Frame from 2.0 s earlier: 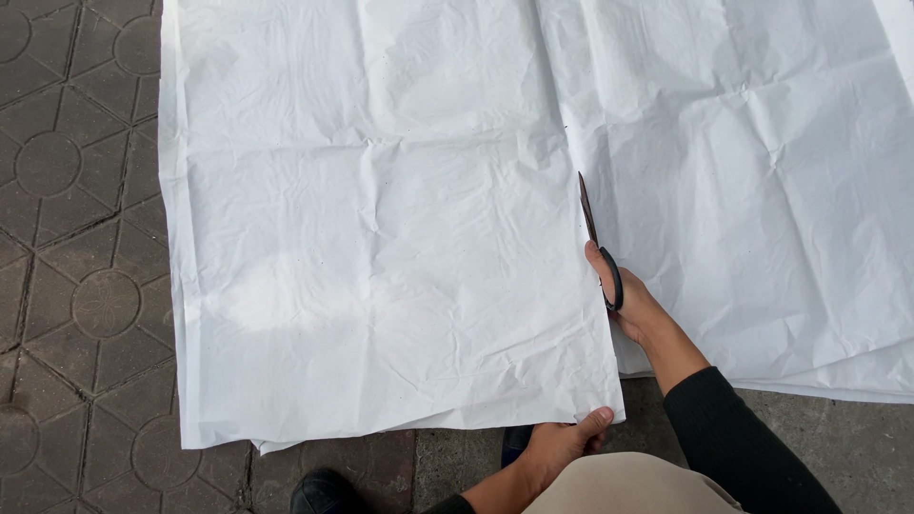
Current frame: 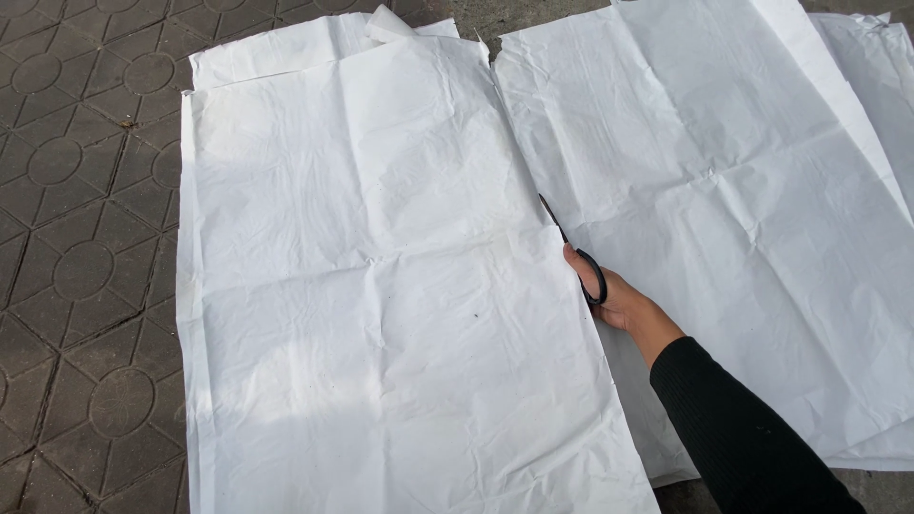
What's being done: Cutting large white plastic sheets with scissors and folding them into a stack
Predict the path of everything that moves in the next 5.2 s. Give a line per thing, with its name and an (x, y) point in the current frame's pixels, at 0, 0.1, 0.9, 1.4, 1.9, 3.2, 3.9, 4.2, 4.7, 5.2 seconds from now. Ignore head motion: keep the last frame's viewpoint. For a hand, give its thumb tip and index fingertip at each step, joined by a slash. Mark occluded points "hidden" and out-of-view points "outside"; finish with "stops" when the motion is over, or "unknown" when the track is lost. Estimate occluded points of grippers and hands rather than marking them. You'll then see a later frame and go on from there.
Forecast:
black-handled scissors: (574, 253) (574, 247) (565, 223) (552, 197) (542, 177) (529, 156) (523, 125) (517, 119) (512, 101) (504, 75)
right hand: (558, 233)/(546, 269) (559, 228)/(542, 265) (557, 213)/(561, 261) (546, 189)/(551, 232) (534, 164)/(528, 212) (518, 153)/(541, 183) (514, 121)/(528, 153) (506, 113)/(519, 149) (502, 95)/(516, 128) (496, 69)/(508, 102)

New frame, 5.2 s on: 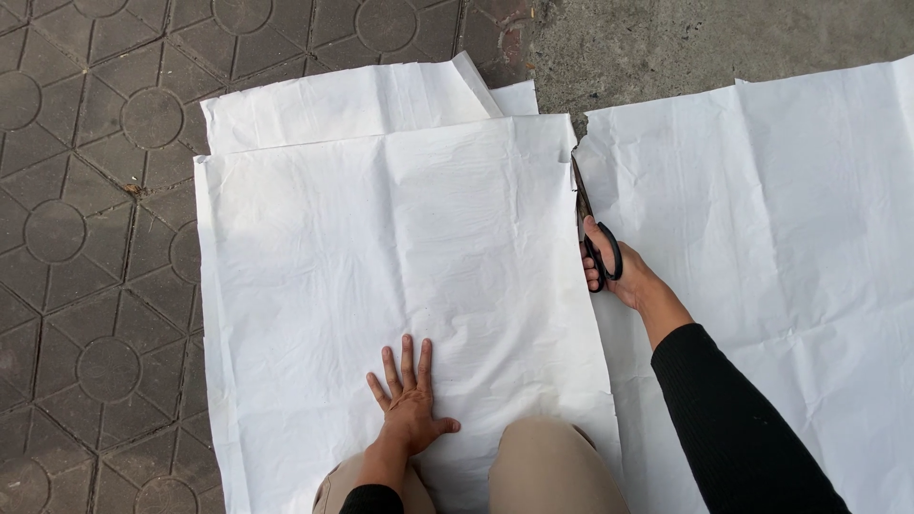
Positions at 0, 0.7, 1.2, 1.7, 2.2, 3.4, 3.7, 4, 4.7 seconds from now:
black-handled scissors: (590, 224) (648, 289) (693, 359) (693, 358) (699, 360) hidden hidden hidden hidden
white plastic sheet with folded edge: (771, 314) (771, 314) (771, 314) (771, 314) (771, 314) (742, 276) (763, 272) (761, 315) (387, 390)
left hand: (456, 428)/(425, 343) (454, 430)/(422, 343) (453, 430)/(420, 342) (455, 427)/(421, 342) (459, 420)/(425, 337) (256, 462)/(219, 453) (264, 475)/(238, 462) (267, 496)/(239, 471) outside
right hand: (581, 215)/(588, 258) (639, 297)/(621, 312) (672, 384)/(707, 382) (674, 382)/(708, 379) (680, 382)/(707, 382) outside outside outside outside

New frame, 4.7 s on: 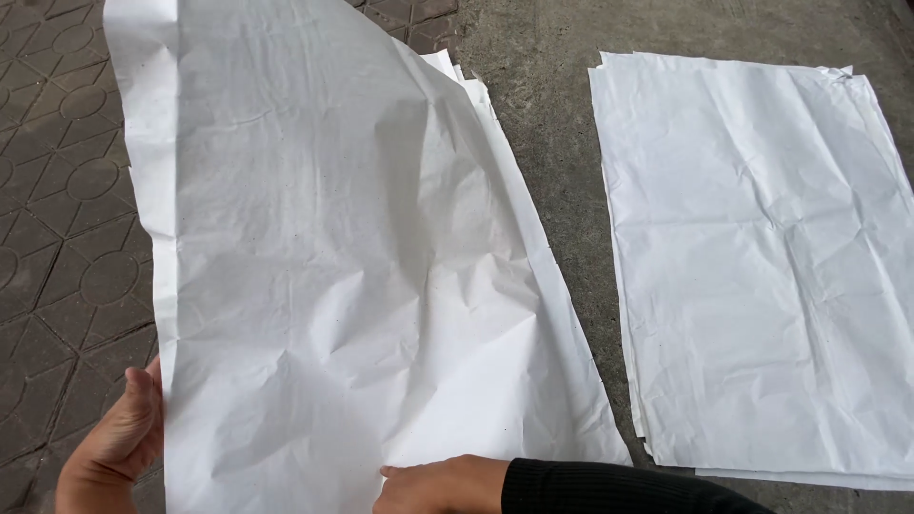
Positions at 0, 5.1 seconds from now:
creased white plastic sheet: (764, 243) outside

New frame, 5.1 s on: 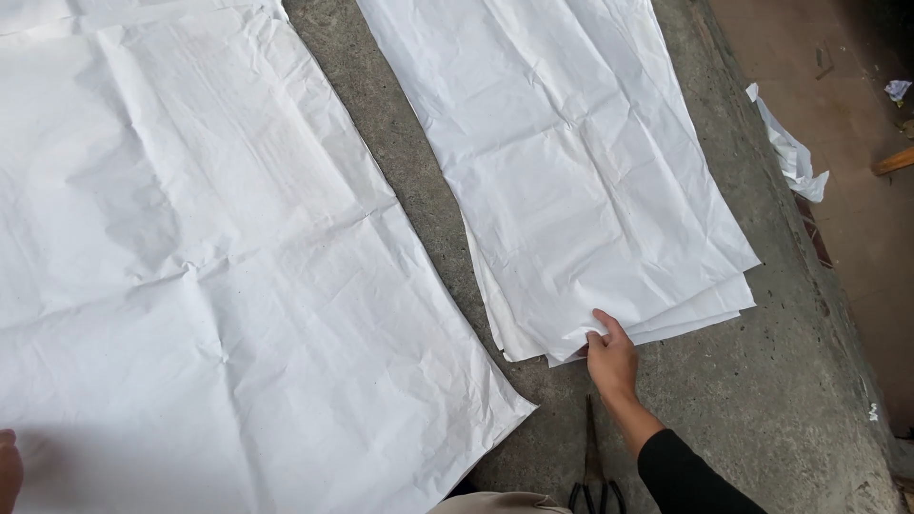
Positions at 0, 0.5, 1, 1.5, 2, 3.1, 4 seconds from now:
white plastic sheet with folded edge: hidden (195, 290) (202, 275) (202, 274) (192, 280) (43, 396) (232, 255)
creased white plastic sheet: (564, 143) (569, 136) (575, 149) (580, 162) (579, 162) (471, 248) (610, 200)
right hand: (590, 336)/(591, 312) (570, 331)/(573, 306) unknown

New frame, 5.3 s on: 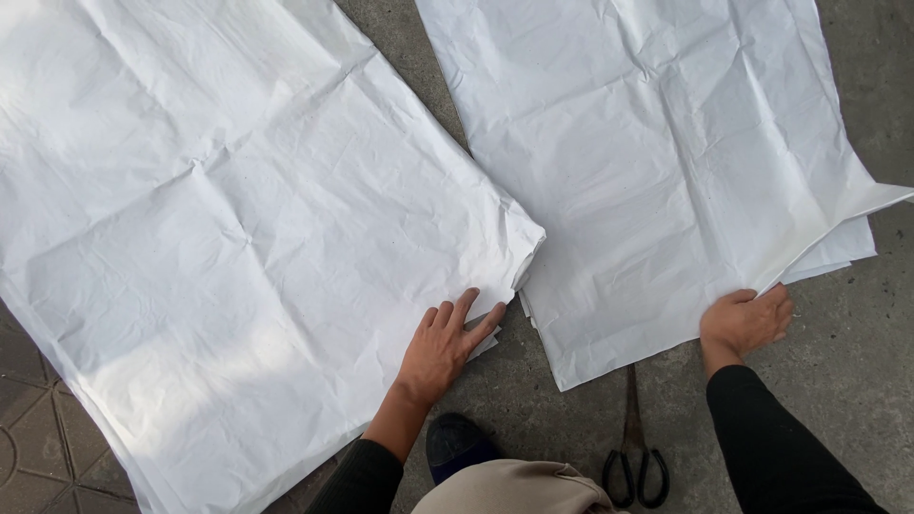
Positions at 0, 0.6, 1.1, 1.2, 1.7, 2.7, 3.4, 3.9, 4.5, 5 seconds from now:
white plastic sheet with folded edge: (228, 207) (235, 206) (208, 202) (192, 198) (156, 210) outside outside stops
creased white plastic sheet: (657, 136) (654, 133) (665, 118) (665, 108) (643, 89) hidden hidden hidden hidden hidden
left hand: (453, 330)/(499, 304) (461, 344)/(461, 315) (462, 313)/(465, 296) (453, 313)/(455, 301) (490, 343)/(491, 329) (264, 509)/(286, 467) outside outside outside outside
right hand: (753, 298)/(770, 290) (755, 296)/(771, 286) (756, 294)/(818, 281) (756, 291)/(821, 274) (463, 176)/(478, 170) unknown

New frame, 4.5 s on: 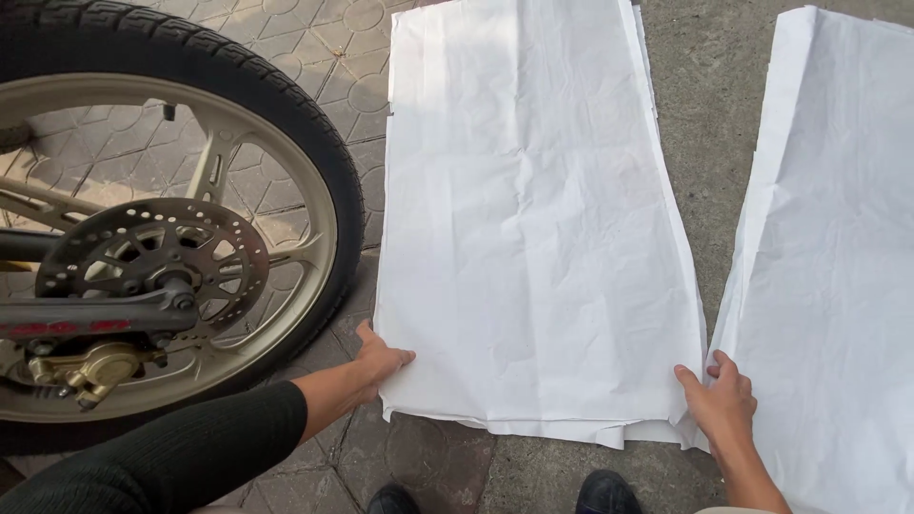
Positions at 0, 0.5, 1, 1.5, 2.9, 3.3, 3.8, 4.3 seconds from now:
left hand: (410, 355)/(367, 324) (394, 363)/(385, 368) (392, 362)/(383, 369) (390, 362)/(380, 365) stops

